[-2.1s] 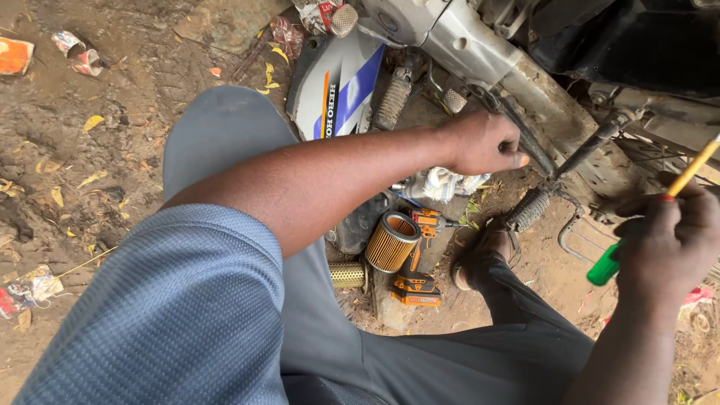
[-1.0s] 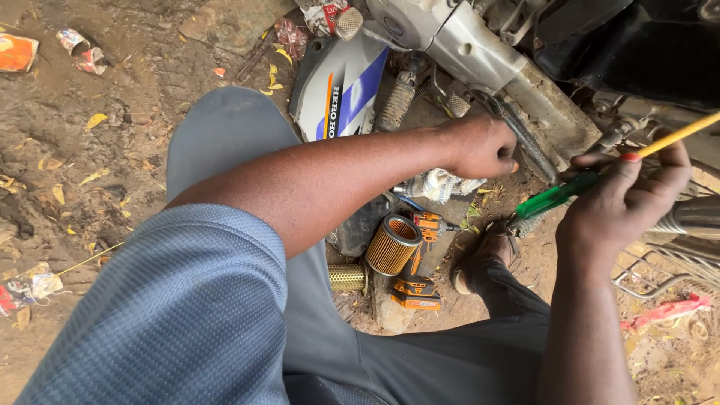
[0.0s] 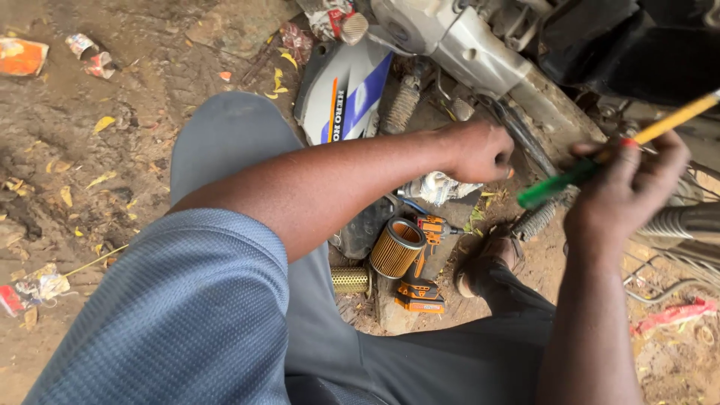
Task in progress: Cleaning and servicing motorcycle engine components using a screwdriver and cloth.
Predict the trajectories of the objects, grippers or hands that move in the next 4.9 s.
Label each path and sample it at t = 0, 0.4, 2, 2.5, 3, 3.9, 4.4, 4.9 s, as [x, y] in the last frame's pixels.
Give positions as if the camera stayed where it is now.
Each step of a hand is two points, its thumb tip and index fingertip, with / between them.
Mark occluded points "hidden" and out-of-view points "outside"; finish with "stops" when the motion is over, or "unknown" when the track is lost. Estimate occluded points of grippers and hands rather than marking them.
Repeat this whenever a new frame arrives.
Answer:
screwdriver with green handle and yellow shaft: [634, 141] [682, 184] hidden [695, 129] [647, 113] [583, 86] [618, 182] [641, 245]
white striped cloth: [441, 188] [438, 186] [434, 188] [442, 192] [428, 193] [437, 195] [621, 58] [530, 228]
left hand: [507, 173]/[494, 166] [507, 175]/[495, 164] [504, 182]/[491, 170] [507, 189]/[494, 178] [490, 189]/[482, 179] [497, 187]/[479, 179] [655, 52]/[613, 59] [651, 172]/[636, 175]
right hand: [626, 139]/[634, 131] [686, 195]/[681, 172] unknown

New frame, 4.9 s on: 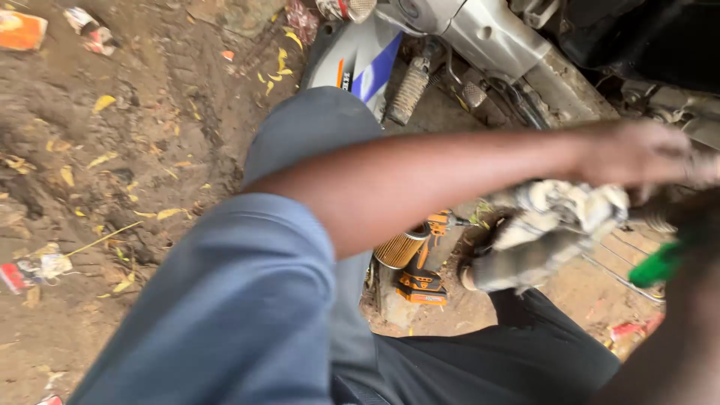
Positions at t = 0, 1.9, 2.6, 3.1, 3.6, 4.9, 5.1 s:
screwdriver with green handle and yellow shaft: [669, 256] [571, 54] [594, 82] [609, 89] [614, 63] [577, 77] [597, 83]
white striped cloth: [551, 228] hidden hidden hidden hidden [573, 141] [619, 52]
left hand: [694, 181]/[673, 183] [611, 50]/[575, 110] [637, 74]/[596, 116] [659, 76]/[606, 117] [654, 59]/[613, 85] [615, 87]/[570, 97] [626, 88]/[585, 97]

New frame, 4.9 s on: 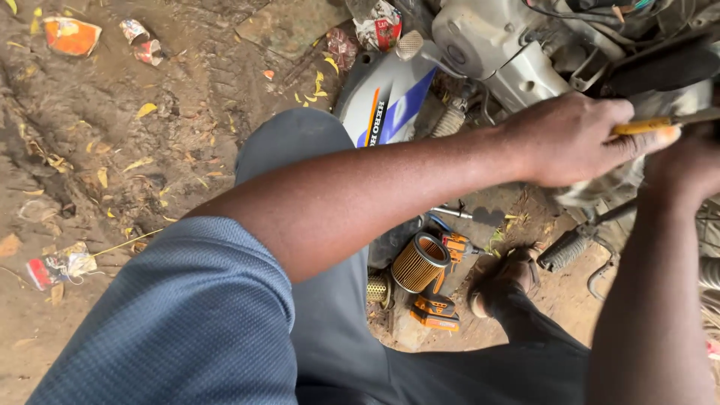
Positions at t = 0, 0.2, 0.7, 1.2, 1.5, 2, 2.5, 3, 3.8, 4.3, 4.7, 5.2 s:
screwdriver with green handle and yellow shaft: [621, 129] [641, 137] [612, 93] [605, 76] [614, 81] [611, 81] [602, 82] [603, 90] [602, 93] [617, 75] [586, 52] [578, 155]
white striped cloth: [608, 183] [658, 99] [697, 70] [600, 160] [640, 124] [638, 113] [611, 122] [622, 121] [610, 139] outside [647, 118] [673, 224]
left hand: [662, 144]/[612, 147] [673, 146]/[627, 148] [656, 99]/[611, 97] [650, 80]/[599, 86] [656, 84]/[598, 97] [652, 87]/[594, 101] [642, 90]/[591, 95] [640, 96]/[599, 97] [641, 97]/[596, 100] [672, 78]/[687, 46] [629, 58]/[598, 80] [590, 170]/[561, 178]
right hand: [657, 116]/[667, 105] [618, 110]/[616, 102] [699, 79]/outside [644, 135]/[662, 123] outside [717, 73]/outside [656, 97]/[653, 89] [661, 98]/[682, 103] [658, 103]/[681, 94] outside outside outside

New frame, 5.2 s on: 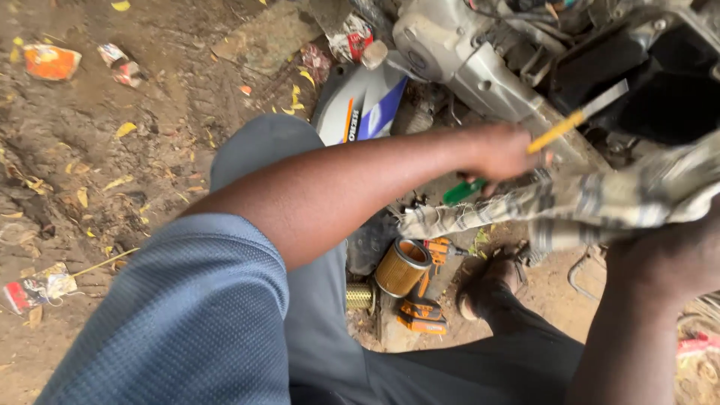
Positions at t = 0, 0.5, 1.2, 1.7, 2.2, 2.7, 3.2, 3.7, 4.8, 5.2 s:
screwdriver with green handle and yellow shaft: [533, 146] [516, 219] [512, 208] [534, 205] [516, 189] [518, 199] [518, 197] [512, 201] [505, 125] [502, 117]
white striped cloth: [613, 200] [634, 187] [627, 214] [599, 194] [625, 222] [570, 198] [603, 214] [559, 202] [574, 108] [552, 130]
left hand: [544, 158]/[521, 169] [503, 230]/[491, 234] [497, 219]/[490, 217] [521, 217]/[513, 217] [498, 201]/[488, 200] [503, 211]/[490, 217] [497, 206]/[487, 209] [494, 212]/[483, 217] [476, 145]/[471, 140] [467, 137]/[460, 128]
right hand: [658, 177]/[659, 180] [659, 175]/[639, 180] [624, 222]/[645, 209] [637, 183]/[633, 186] [711, 198]/[697, 193] [592, 170]/[596, 182] [684, 184]/[661, 179] [578, 178]/[582, 183] [628, 73]/[634, 86] [608, 75]/[610, 77]

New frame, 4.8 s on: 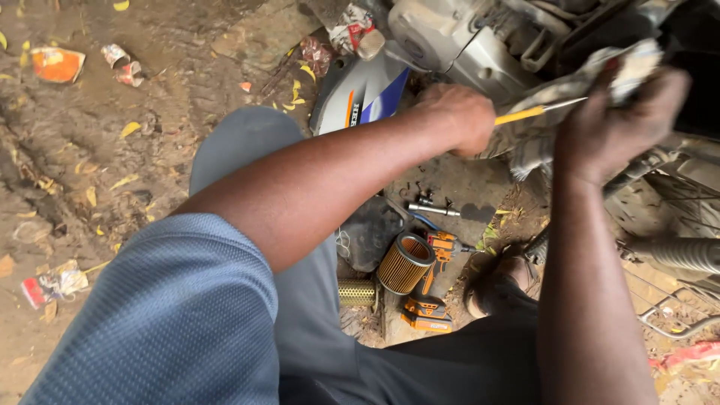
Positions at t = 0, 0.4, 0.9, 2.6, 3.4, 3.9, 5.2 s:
screwdriver with green handle and yellow shaft: [498, 120] [496, 112] [493, 115] [491, 118] [480, 123] [466, 120] [471, 126]
white striped cloth: [568, 101] [548, 124] [581, 115] hidden [563, 107] [557, 125] [568, 116]
left hand: [468, 141]/[464, 137] [460, 133]/[454, 124] [461, 132]/[456, 123] [459, 137]/[456, 127] [445, 145]/[440, 132] [435, 138]/[433, 131] [432, 143]/[432, 135]
right hand: [623, 63]/[630, 77] [605, 66]/[607, 69] [650, 77]/[674, 63] unknown

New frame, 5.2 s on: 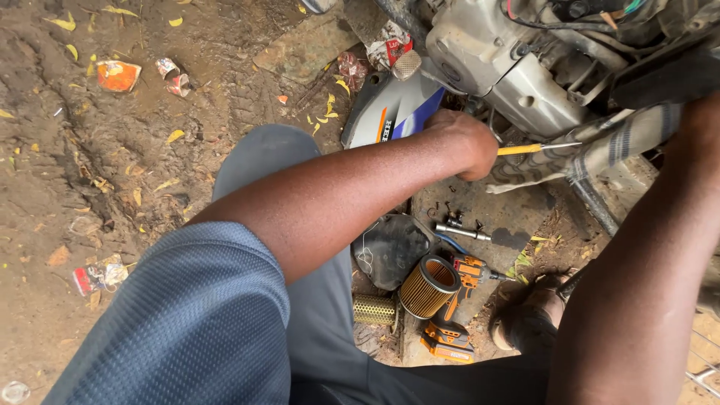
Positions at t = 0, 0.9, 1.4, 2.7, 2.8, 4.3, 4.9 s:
screwdriver with green handle and yellow shaft: [501, 151] [494, 154] [492, 155] [493, 154] [497, 157] [495, 165] [499, 165]
white striped cloth: [608, 144] [603, 140] [600, 137] [597, 132] [594, 145] hidden hidden

